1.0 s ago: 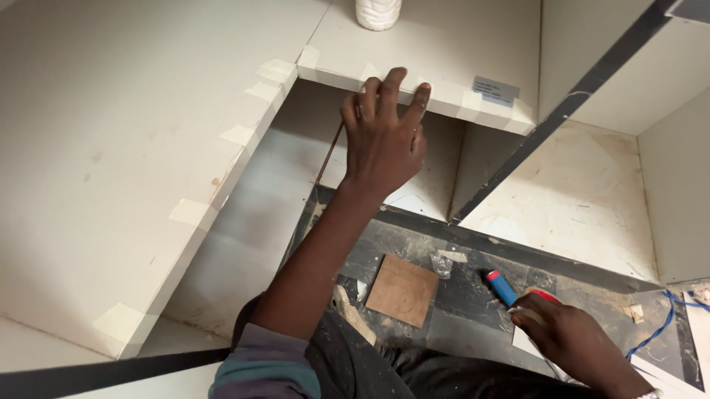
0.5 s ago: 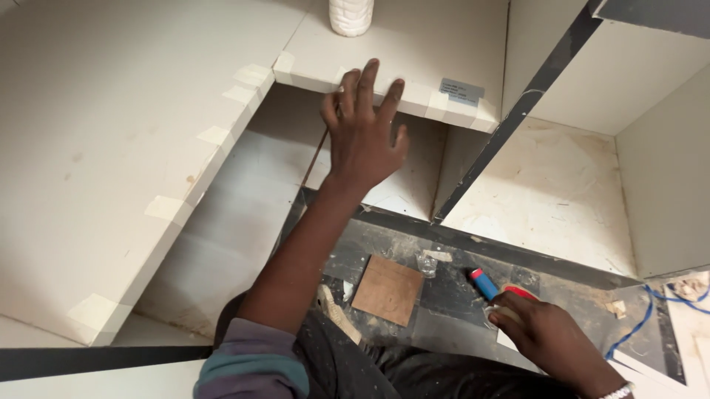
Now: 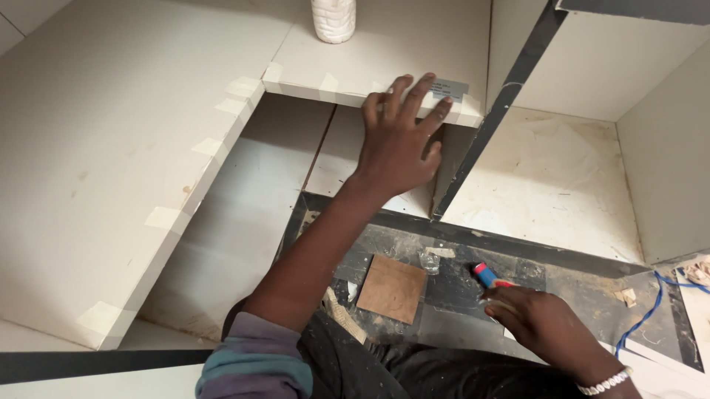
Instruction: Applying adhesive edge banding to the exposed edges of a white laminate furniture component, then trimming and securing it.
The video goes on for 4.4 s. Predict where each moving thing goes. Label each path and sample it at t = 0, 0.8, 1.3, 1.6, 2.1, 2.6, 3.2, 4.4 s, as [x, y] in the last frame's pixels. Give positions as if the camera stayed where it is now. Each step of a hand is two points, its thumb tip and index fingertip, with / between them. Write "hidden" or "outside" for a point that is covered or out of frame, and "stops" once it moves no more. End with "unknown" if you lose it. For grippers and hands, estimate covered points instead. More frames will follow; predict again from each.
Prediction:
masking tape roll with red core: [501, 287] [488, 311] [489, 312] [489, 311] [486, 311] [484, 310] stops
left hand: [433, 146]/[447, 101] [472, 117]/[470, 110] [473, 120]/[471, 110] [466, 129]/[472, 105] [454, 119]/[470, 104] [455, 118]/[469, 106] [442, 114]/[444, 110] [381, 100]/[381, 99]
right hand: [489, 312]/[484, 297] [481, 324]/[467, 265] [478, 322]/[469, 260] [479, 321]/[468, 264] [477, 322]/[465, 266] stops

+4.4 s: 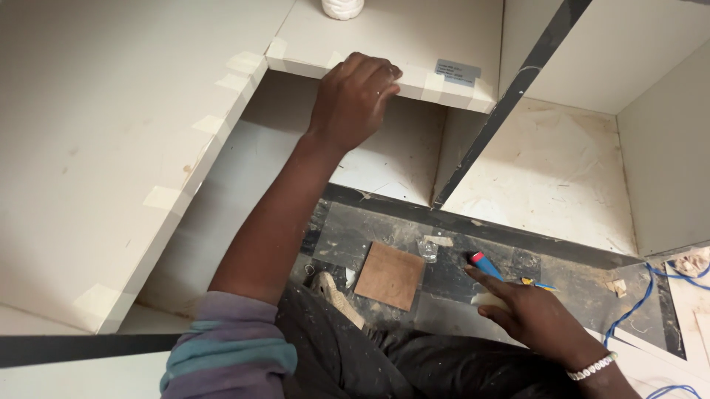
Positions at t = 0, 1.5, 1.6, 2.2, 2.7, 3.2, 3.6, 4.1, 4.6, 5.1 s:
masking tape roll with red core: [489, 300] outside [353, 8] [466, 271] [543, 285] [694, 312] outside outside outside outside
square brown wooden board: [389, 276] [389, 276] [389, 276] [408, 261] [414, 255] [638, 261] outside outside outside hidden
chisel with blue and red handle: [496, 276] [496, 276] [496, 276] [496, 276] [496, 276] [496, 276] [496, 276] [496, 276] [496, 276] [561, 326]
left hand: [393, 85]/[393, 84] [360, 166]/[354, 166] [361, 172]/[356, 176] [400, 251]/[384, 246] [404, 215]/[407, 233] [381, 216]/[381, 223] [382, 221]/[387, 216] [405, 242]/[407, 242] [530, 322]/[538, 305] [529, 312]/[530, 305]
right hand: [479, 315]/[466, 262] [310, 69]/[310, 53] [316, 74]/[315, 61] [421, 279]/[441, 267] [426, 250]/[428, 248] [687, 278]/[659, 263] outside outside outside outside

